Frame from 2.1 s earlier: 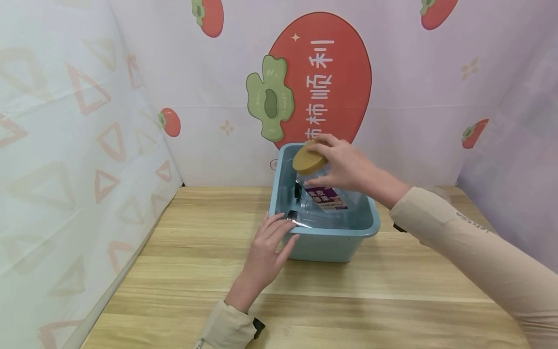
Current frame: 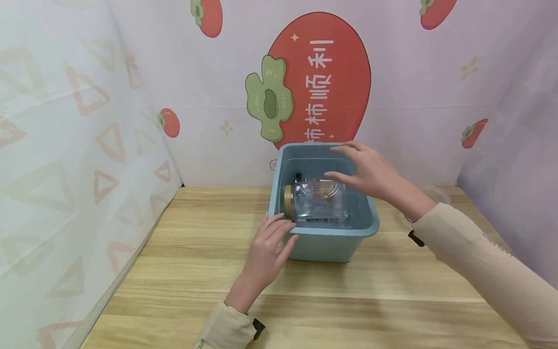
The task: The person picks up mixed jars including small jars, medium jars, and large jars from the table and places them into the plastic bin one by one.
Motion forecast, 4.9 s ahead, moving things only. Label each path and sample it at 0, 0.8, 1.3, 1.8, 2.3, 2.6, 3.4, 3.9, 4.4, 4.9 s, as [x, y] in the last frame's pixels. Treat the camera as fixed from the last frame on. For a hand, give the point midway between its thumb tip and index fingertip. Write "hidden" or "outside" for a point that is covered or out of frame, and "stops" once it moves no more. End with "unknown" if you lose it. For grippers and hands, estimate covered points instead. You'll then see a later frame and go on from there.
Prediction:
right hand: [332, 164] [346, 165] [361, 167] [373, 171] [383, 174] [388, 175] [398, 179] [403, 183] [409, 186] [413, 187]

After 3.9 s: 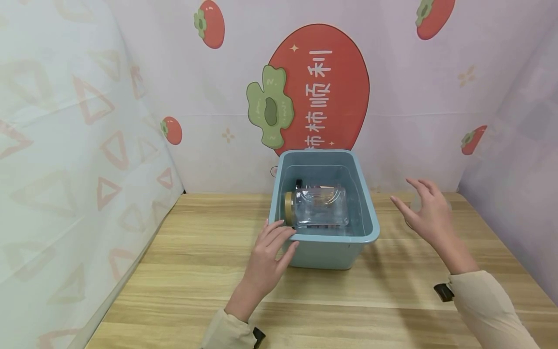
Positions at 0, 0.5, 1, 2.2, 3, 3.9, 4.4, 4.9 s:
right hand: [402, 188] [408, 192] [412, 193] [421, 196] [425, 197] [424, 201] stops

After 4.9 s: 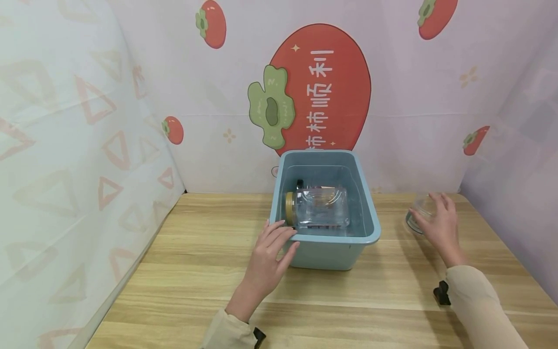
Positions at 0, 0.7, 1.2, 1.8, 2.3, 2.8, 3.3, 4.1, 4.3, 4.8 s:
small clear jar with teal label: [424, 215] [424, 215] [424, 215] [423, 215] [421, 214] [419, 212] [417, 207] [416, 200] [415, 196] [414, 189]
right hand: [425, 204] [426, 203] [426, 202] [422, 203] [419, 202] [416, 201] [413, 197] [411, 189] [410, 186] [408, 179]

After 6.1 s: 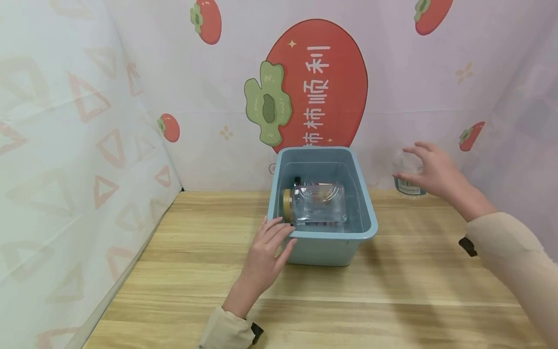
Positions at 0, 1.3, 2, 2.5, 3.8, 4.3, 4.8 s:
small clear jar with teal label: [409, 173] [398, 166] [392, 162] [388, 160] [378, 156] [374, 154] [371, 152]
right hand: [402, 165] [391, 158] [385, 154] [381, 152] [371, 147] [368, 146] [363, 144]

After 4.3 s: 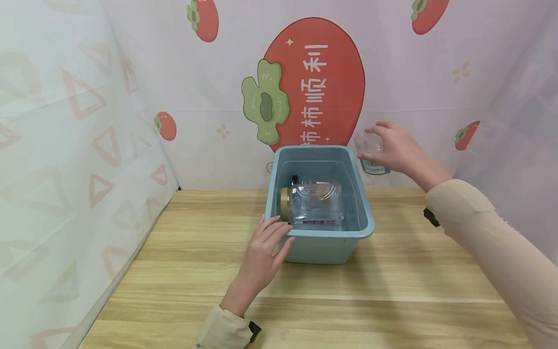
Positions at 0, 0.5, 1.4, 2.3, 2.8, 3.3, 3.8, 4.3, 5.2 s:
small clear jar with teal label: [371, 153] [368, 151] [359, 149] [348, 149] [344, 149] [339, 150] [335, 151] [331, 153] [310, 171]
right hand: [365, 145] [361, 142] [350, 141] [339, 141] [334, 142] [330, 142] [325, 143] [321, 144] [321, 145]

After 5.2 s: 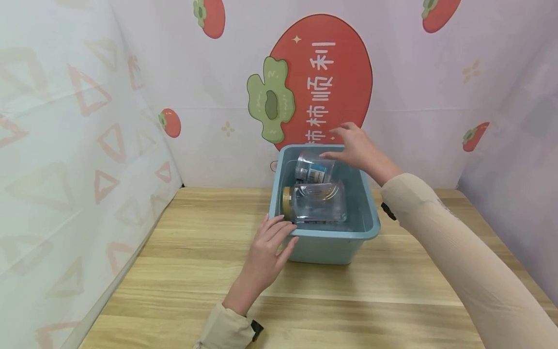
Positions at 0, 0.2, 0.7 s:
right hand: [327, 144] [332, 145] [340, 146]

